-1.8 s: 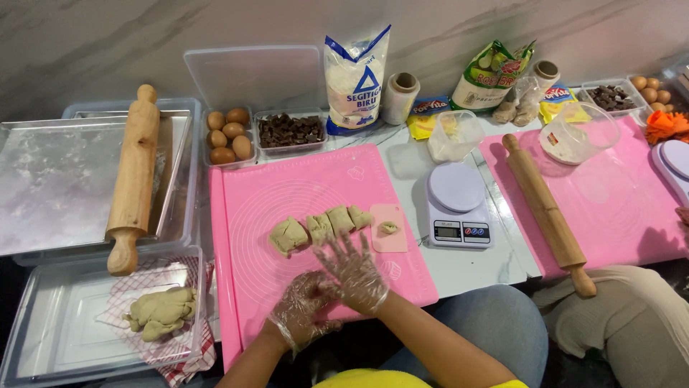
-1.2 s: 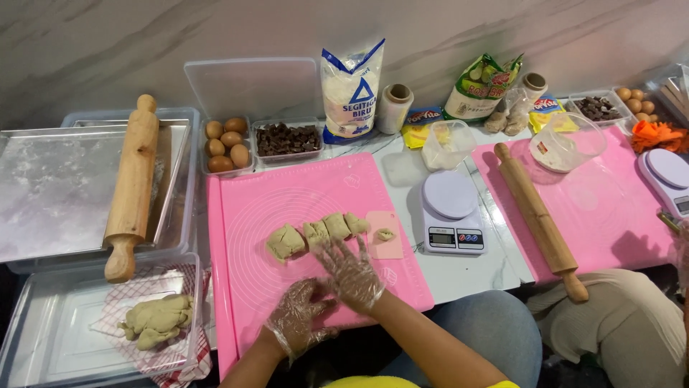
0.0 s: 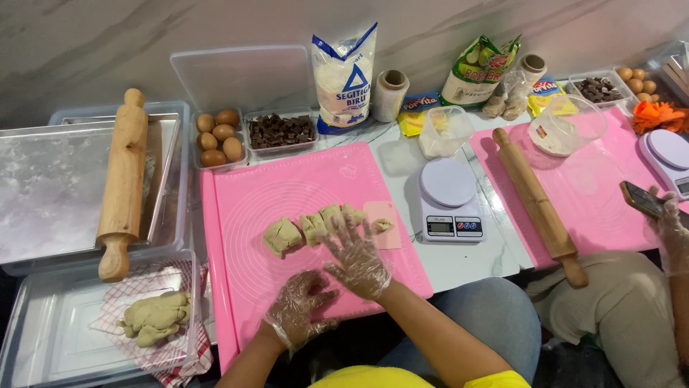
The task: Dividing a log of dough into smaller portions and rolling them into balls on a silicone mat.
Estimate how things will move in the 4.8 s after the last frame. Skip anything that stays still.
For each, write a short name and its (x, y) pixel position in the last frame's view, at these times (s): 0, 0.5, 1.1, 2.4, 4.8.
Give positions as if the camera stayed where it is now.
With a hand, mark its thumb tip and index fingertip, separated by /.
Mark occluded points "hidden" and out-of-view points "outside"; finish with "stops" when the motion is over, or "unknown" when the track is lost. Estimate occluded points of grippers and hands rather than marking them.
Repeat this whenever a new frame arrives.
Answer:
left hand: (330, 313)/(326, 279) (337, 301)/(329, 280) (330, 310)/(335, 284) (334, 323)/(337, 296) (323, 293)/(325, 280)
right hand: (322, 262)/(321, 225) (334, 277)/(333, 242) (315, 276)/(323, 242) (332, 261)/(338, 227) (324, 251)/(329, 215)

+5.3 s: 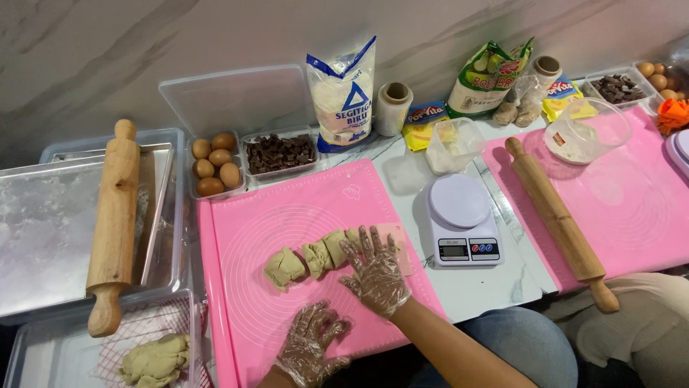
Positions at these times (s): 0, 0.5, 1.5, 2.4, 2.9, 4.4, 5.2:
small round dough ball: hidden hidden hidden (354, 291) (329, 310) (244, 220) (246, 214)
left hand: (342, 331)/(344, 327) (349, 324)/(347, 319) (347, 353)/(349, 321) (348, 348)/(345, 324) (330, 314)/(333, 293) (254, 233)/(235, 219) (254, 223)/(239, 206)
right hand: (337, 278)/(341, 240) (339, 285)/(337, 250) (342, 258)/(345, 224) (351, 295)/(354, 287) (328, 327)/(317, 297) (367, 306)/(358, 272) (375, 290)/(367, 256)

